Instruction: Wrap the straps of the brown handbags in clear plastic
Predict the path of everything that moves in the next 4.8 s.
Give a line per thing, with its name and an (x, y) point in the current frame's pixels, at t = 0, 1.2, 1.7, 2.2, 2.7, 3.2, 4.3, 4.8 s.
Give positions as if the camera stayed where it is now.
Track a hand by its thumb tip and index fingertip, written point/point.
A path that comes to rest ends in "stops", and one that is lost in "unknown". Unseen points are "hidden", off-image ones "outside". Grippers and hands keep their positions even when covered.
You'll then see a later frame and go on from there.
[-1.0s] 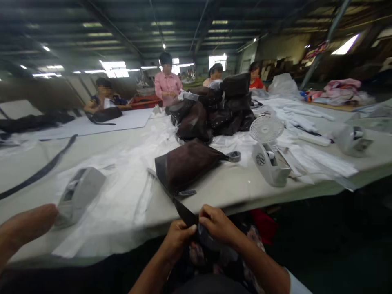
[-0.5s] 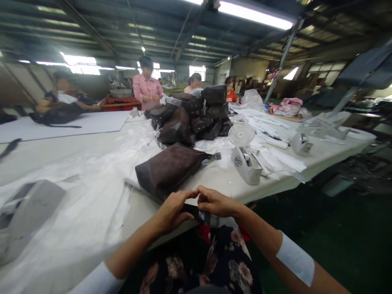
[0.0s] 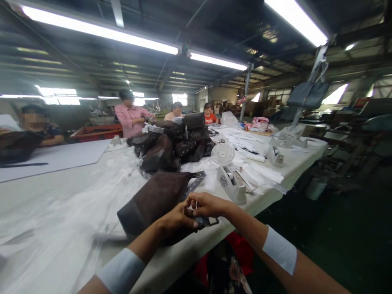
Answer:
clear plastic strap sleeve: (202, 219) (197, 200) (196, 200) (193, 202) (193, 203) (193, 202) (196, 202) (199, 200)
left hand: (199, 227)/(203, 206) (194, 209)/(194, 201) (194, 210)/(194, 204) (193, 211)/(193, 203) (194, 212)/(193, 204) (193, 212)/(193, 204) (191, 211)/(191, 202) (192, 208)/(193, 201)
right hand: (196, 215)/(188, 209) (200, 209)/(198, 211) (200, 207)/(196, 209) (197, 214)/(195, 218) (198, 207)/(196, 212) (199, 210)/(196, 211) (195, 213)/(195, 219) (193, 211)/(195, 213)

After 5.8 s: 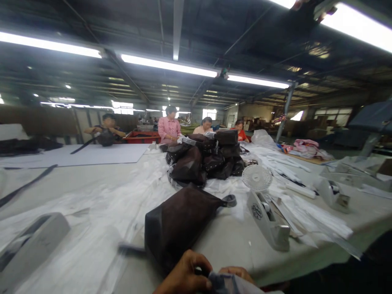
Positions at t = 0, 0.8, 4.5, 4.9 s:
brown handbag with straps: (181, 220) (181, 222) hidden (163, 200)
clear plastic strap sleeve: (232, 285) outside hidden hidden
left hand: (211, 289)/(213, 279) outside unknown

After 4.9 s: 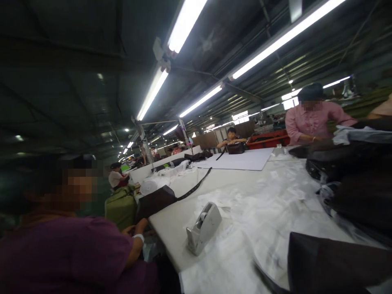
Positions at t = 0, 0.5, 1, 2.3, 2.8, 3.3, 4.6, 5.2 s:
brown handbag with straps: (337, 265) outside outside outside outside outside outside outside

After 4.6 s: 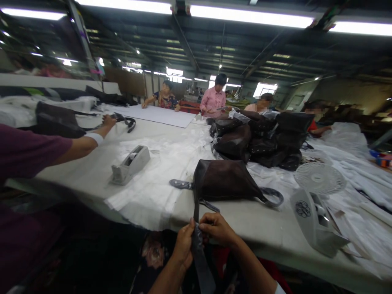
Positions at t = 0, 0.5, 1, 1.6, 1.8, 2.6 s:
brown handbag with straps: (225, 180) (224, 179) (223, 178) (225, 176) (227, 174) (225, 165)
clear plastic strap sleeve: (201, 257) (195, 239) (191, 225) (197, 213) (194, 211) hidden
left hand: (195, 216)/(200, 227) (198, 231)/(200, 230) (186, 216)/(197, 222) (198, 215)/(200, 226) (196, 206)/(197, 213) unknown
right hand: (199, 224)/(201, 228) (196, 202)/(194, 204) (198, 188)/(196, 190) (204, 182)/(202, 182) (214, 186)/(213, 188) (212, 191)/(212, 188)

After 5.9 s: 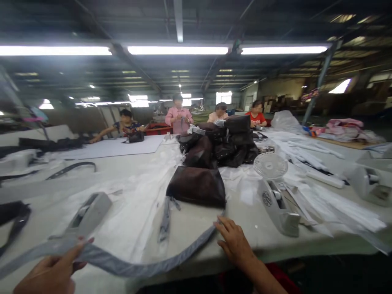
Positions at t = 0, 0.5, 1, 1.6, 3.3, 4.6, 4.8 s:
right hand: (227, 242)/(216, 225) (197, 215)/(188, 202) (198, 208)/(200, 211) (197, 233)/(189, 235) (195, 218)/(200, 216) (194, 223)/(195, 216) (199, 219)/(200, 215)

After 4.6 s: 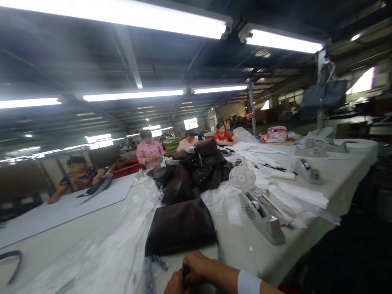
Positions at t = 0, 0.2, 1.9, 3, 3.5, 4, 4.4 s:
right hand: (185, 284)/(184, 271) (190, 274)/(190, 267) (185, 278)/(184, 275) (186, 273)/(188, 269) outside/(198, 287) (192, 283)/(185, 272) (169, 285)/(167, 287)

